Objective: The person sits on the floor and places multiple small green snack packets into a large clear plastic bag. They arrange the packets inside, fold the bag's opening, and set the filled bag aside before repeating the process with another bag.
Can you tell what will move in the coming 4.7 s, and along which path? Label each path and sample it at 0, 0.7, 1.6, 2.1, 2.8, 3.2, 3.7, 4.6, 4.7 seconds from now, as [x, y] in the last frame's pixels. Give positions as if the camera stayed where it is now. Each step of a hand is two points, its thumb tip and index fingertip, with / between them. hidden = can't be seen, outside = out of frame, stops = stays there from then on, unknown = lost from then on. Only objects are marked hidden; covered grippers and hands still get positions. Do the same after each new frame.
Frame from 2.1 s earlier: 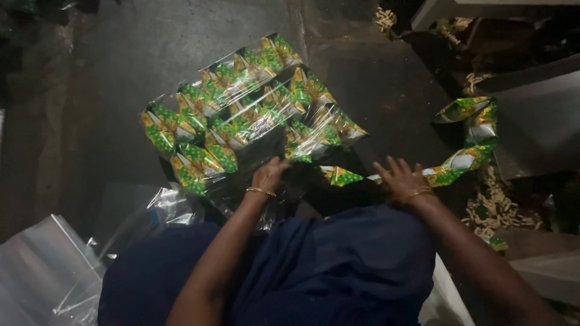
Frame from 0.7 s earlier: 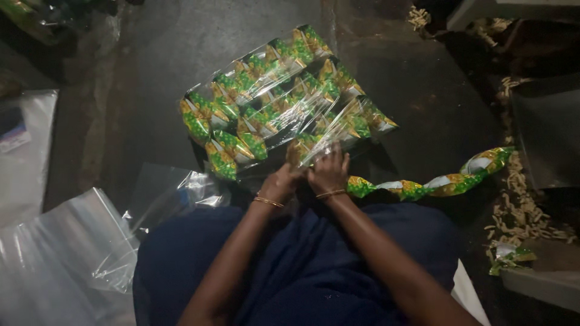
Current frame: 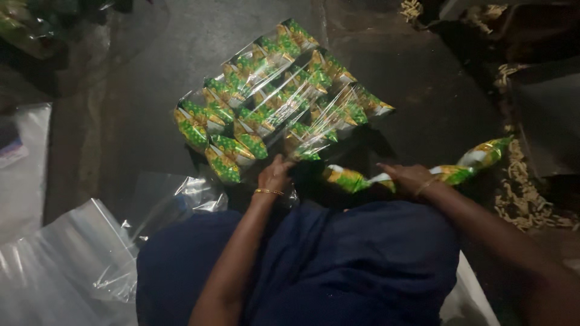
clear plastic bag filled with green snack packets: [276, 109] [280, 107] [278, 105] [283, 102] [282, 106] [281, 105] [282, 102] [277, 98] [279, 95]
strip of green snack packets: [399, 181] [338, 169] [333, 173] [327, 184] [312, 199] [305, 206] [287, 181] [276, 155] [277, 155]
left hand: [288, 179]/[293, 165] [275, 179]/[272, 163] [281, 185]/[274, 177] [282, 186]/[276, 177] [280, 177]/[270, 174] [280, 177]/[272, 174] [269, 184]/[265, 182] [283, 192]/[279, 179] [285, 192]/[280, 177]
right hand: [396, 192]/[379, 164] [310, 182]/[296, 165] [293, 191]/[290, 168] [282, 176]/[294, 147] [342, 201]/[332, 194] [327, 214]/[308, 209] [307, 196]/[294, 184] [276, 173]/[282, 149] [275, 171]/[282, 146]

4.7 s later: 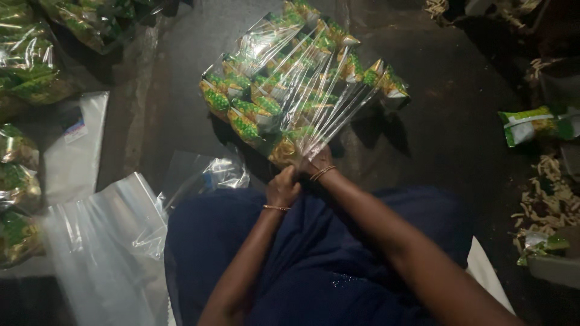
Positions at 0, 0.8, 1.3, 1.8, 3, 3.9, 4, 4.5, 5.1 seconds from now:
clear plastic bag filled with green snack packets: [295, 86] [298, 81] [305, 80] [303, 84] [280, 97] [289, 94] [287, 97] [283, 97] [281, 94]
strip of green snack packets: [292, 145] [295, 135] [300, 119] [297, 113] [287, 133] [299, 125] [297, 124] [295, 121] [293, 117]
left hand: [298, 181]/[293, 167] [303, 185]/[298, 169] [332, 163]/[319, 163] [403, 75]/[400, 54] [404, 98]/[399, 95] [332, 144]/[324, 115] [317, 149]/[311, 116] [312, 145]/[309, 120] [303, 142]/[307, 118]
right hand: [289, 160]/[297, 137] [299, 166]/[308, 150] [337, 142]/[344, 127] [395, 100]/[412, 96] [363, 114]/[373, 108] [365, 106]/[375, 104] [364, 106]/[376, 104] [322, 149]/[324, 140] [314, 122]/[315, 105]

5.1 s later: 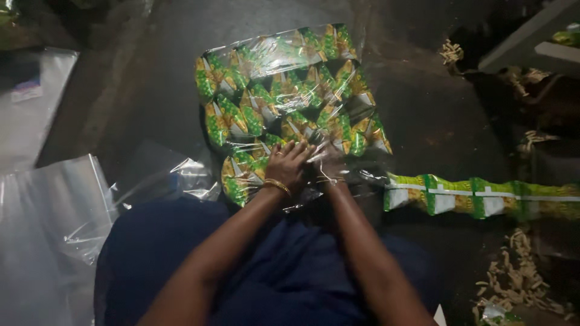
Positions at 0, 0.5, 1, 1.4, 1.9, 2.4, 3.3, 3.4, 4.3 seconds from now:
clear plastic bag filled with green snack packets: [290, 110] [294, 110] [298, 111] [294, 112] [299, 114] [294, 107] [299, 106] [299, 107] [310, 107]
strip of green snack packets: [297, 138] [303, 140] [309, 142] [304, 142] [302, 145] [305, 134] [311, 132] [307, 132] [314, 133]
left hand: [303, 169]/[313, 145] [305, 172]/[317, 143] [315, 159]/[319, 142] [317, 170]/[318, 143] [249, 207]/[248, 168] [266, 227]/[283, 200] [403, 154]/[414, 132] [398, 161]/[407, 140] [254, 168]/[262, 152]
right hand: [316, 146]/[322, 130] [314, 150]/[316, 142] [317, 163]/[328, 146] [313, 176]/[333, 150] [265, 194]/[262, 182] [259, 185]/[262, 182] [356, 145]/[359, 137] [354, 144]/[357, 137] [388, 127]/[392, 115]

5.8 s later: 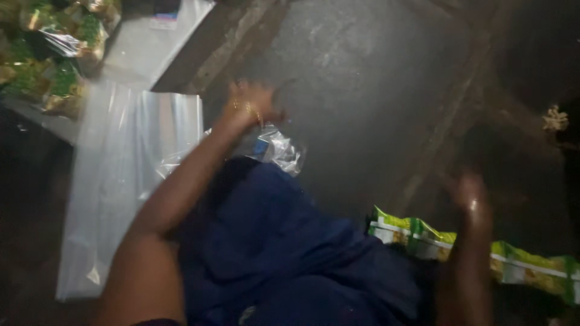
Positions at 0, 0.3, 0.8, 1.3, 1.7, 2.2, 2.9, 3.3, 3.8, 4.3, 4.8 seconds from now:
clear plastic bag: [258, 148] [258, 138] [368, 156] [416, 244] [439, 274] [443, 292] [423, 280] [418, 273] [426, 274] [430, 280] [435, 297]
strip of green snack packets: [485, 256] [477, 211] outside stops
left hand: [291, 116]/[278, 85] [280, 136]/[279, 132] [392, 160]/[396, 155] [384, 284]/[405, 265] [351, 243]/[361, 232] [350, 219]/[350, 212] [336, 209]/[336, 204] [344, 216]/[339, 210] [349, 212]/[344, 204] [329, 198]/[332, 193] [329, 194]/[329, 189]
right hand: [443, 166]/[456, 167] [418, 192]/[434, 183] [412, 177]/[418, 153] [443, 279]/[439, 269] [447, 320]/[442, 315] outside outside outside outside outside outside

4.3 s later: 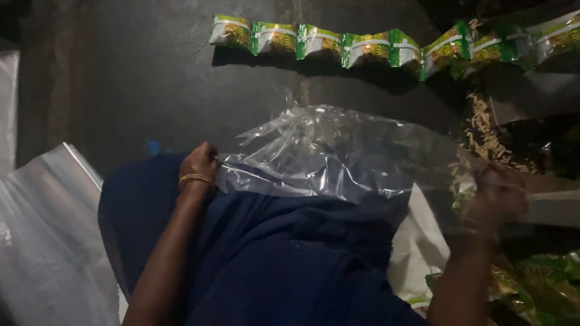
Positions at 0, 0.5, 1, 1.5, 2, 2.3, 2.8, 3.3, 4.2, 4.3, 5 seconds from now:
clear plastic bag: [335, 158] [343, 168] [348, 172] [423, 172] [459, 160] [433, 179] [410, 134] [396, 150] [292, 132] [257, 149] [275, 140]
strip of green snack packets: [399, 52] [399, 52] [399, 52] [399, 52] [399, 52] [399, 52] [399, 52] [399, 52] [399, 52] [399, 52] [326, 77]
left hand: [211, 157]/[213, 151] [211, 153]/[211, 150] [251, 156]/[246, 142] [337, 212]/[351, 197] [380, 220]/[386, 196] [380, 186]/[374, 184] [289, 87]/[293, 71] [286, 116]/[299, 108] [270, 145]/[273, 125] [227, 148]/[227, 150] [216, 132]/[217, 111]
right hand: [485, 170]/[493, 170] [454, 199]/[459, 198] [395, 218]/[398, 211] [398, 204]/[410, 192] [402, 207]/[415, 206] [384, 237]/[392, 218] [462, 200]/[456, 203] [537, 219]/[507, 214] [284, 130]/[275, 118] [297, 118]/[285, 112] [248, 92]/[239, 86]

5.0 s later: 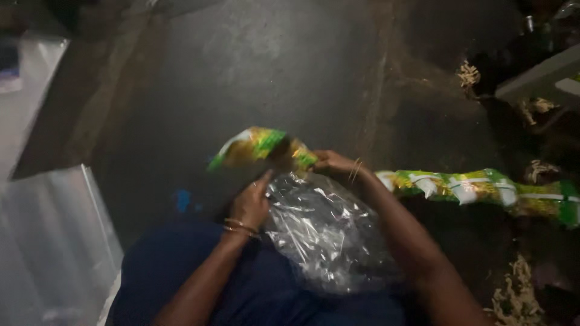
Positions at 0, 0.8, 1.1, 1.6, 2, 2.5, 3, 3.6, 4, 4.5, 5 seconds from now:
clear plastic bag: [322, 231] [324, 234] [313, 216] [363, 227] [382, 190] [320, 195] [312, 194] [314, 191] [312, 195] [324, 187] [316, 177]
strip of green snack packets: [390, 181] [419, 218] [461, 224] [438, 234] [436, 229] [413, 223] [418, 240] [412, 239] [421, 236] [426, 233] [410, 209]
left hand: [264, 199]/[271, 176] [273, 184]/[273, 161] [267, 165]/[264, 151] [457, 310]/[523, 297] [312, 182]/[292, 152] [217, 183]/[211, 149] [230, 177]/[231, 169] [243, 197]/[241, 196] [290, 186]/[288, 160] [294, 172]/[288, 155] [279, 157]/[275, 150]
right hand: [309, 168]/[299, 154] [287, 193]/[275, 169] [401, 166]/[422, 134] [311, 194]/[319, 165] [333, 173]/[338, 152] [319, 146]/[342, 121] [318, 141]/[343, 122] [297, 140]/[321, 122] [329, 209]/[335, 176] [353, 219]/[346, 190] [308, 171]/[312, 143]

